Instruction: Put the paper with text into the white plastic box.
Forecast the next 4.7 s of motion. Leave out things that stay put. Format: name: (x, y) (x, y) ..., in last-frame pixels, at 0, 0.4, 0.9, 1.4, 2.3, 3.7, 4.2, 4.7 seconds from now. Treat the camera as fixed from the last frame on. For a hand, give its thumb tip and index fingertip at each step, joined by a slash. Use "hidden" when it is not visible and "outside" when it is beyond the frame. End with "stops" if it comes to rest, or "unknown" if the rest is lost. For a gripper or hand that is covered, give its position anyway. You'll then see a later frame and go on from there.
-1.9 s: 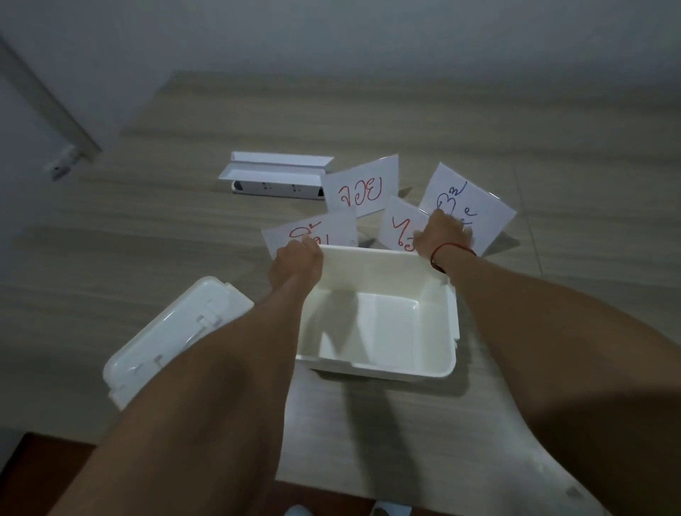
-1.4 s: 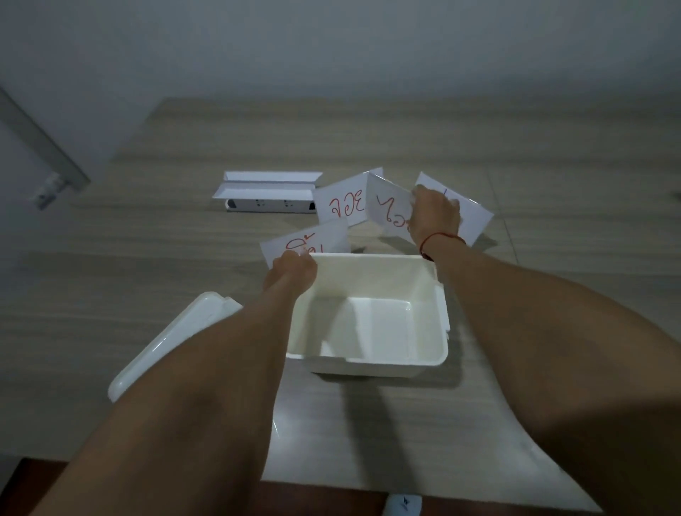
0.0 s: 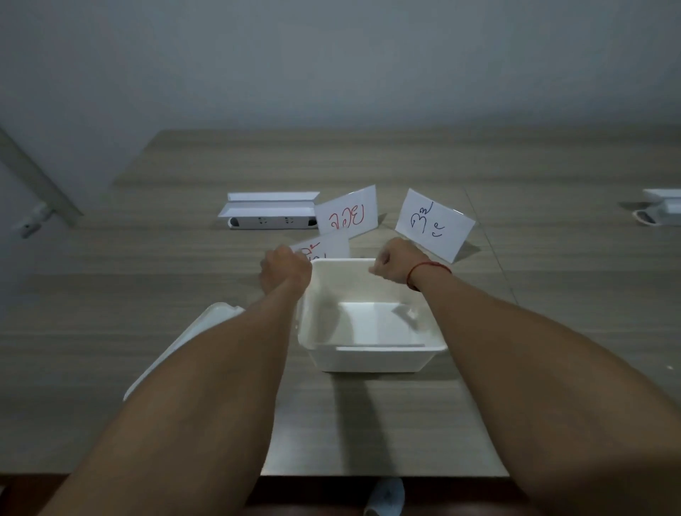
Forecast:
white plastic box: (371, 315) (371, 315) (371, 315) (371, 315) (371, 309) (374, 266) (373, 277) (371, 265)
paper card with red text มิ้น: (321, 249) (332, 245) (325, 236) (366, 244) (369, 335) hidden hidden hidden
paper card with dark blue text: (434, 225) (434, 225) (434, 225) (434, 225) (434, 225) (420, 161) (372, 245) (368, 278)
left hand: (295, 251)/(288, 260) (310, 241)/(317, 242) (307, 233)/(308, 229) (356, 207)/(347, 213) (308, 293)/(302, 280) (319, 248)/(313, 236) (312, 255)/(316, 251) (308, 227)/(300, 235)
right hand: (372, 270)/(378, 271) (372, 275)/(374, 261) (377, 270)/(382, 257) (433, 273)/(429, 265) (433, 272)/(429, 264) (447, 170)/(444, 153) (392, 216)/(385, 224) (379, 232)/(383, 234)

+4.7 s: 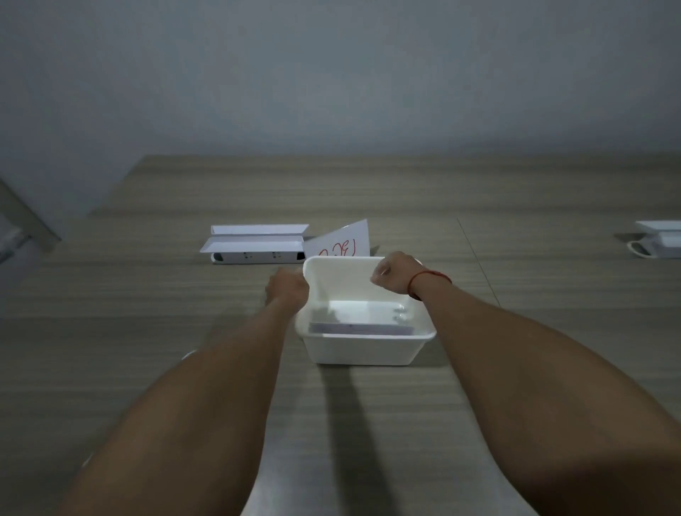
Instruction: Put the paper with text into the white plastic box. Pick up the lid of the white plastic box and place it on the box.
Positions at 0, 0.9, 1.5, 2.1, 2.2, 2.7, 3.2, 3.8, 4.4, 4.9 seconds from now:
white box lid with handle: (189, 355) (189, 355) (189, 355) (189, 355) (189, 355) (189, 355) (189, 355) (182, 433) (41, 311) outside
paper card with red text จอย: (339, 243) (350, 233) (366, 232) (378, 322) (372, 329) (372, 329) hidden hidden hidden hidden
left hand: (295, 271)/(287, 279) (327, 237)/(328, 238) (350, 213)/(334, 215) (367, 308)/(342, 311) (366, 309)/(339, 325) (302, 301)/(296, 300) (221, 296)/(211, 312) (88, 481)/(81, 497) outside outside
right hand: (373, 278)/(377, 279) (374, 276)/(376, 270) (422, 285)/(427, 269) (430, 293)/(431, 284) (430, 291)/(429, 285) (426, 287)/(426, 281) (308, 259)/(321, 252) (183, 385)/(213, 359) (101, 212)/(153, 237) (116, 184)/(99, 173)

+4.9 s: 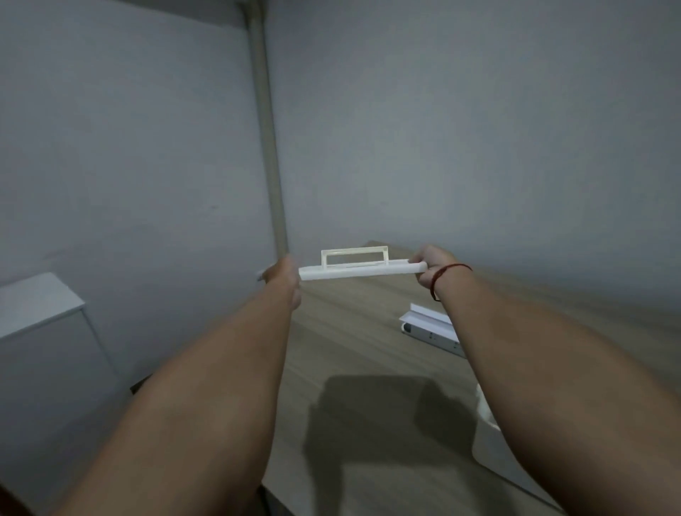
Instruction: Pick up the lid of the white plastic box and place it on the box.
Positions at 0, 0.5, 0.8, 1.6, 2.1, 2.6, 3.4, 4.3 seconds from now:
white box lid with handle: (360, 268) (380, 298) (474, 329) (584, 397) (580, 403) stops
left hand: (291, 262)/(291, 262) (323, 277)/(308, 281) (399, 298)/(388, 305) (492, 369)/(478, 374) (489, 376)/(475, 383) (492, 377)/(472, 382) (495, 375)/(478, 372) (514, 364)/(482, 375)
right hand: (418, 265)/(415, 257) (447, 277)/(459, 286) (532, 313)/(546, 327) (646, 425)/(658, 437) (633, 435)/(642, 448) (628, 430)/(641, 454) (625, 424)/(646, 463) (606, 396)/(630, 438)

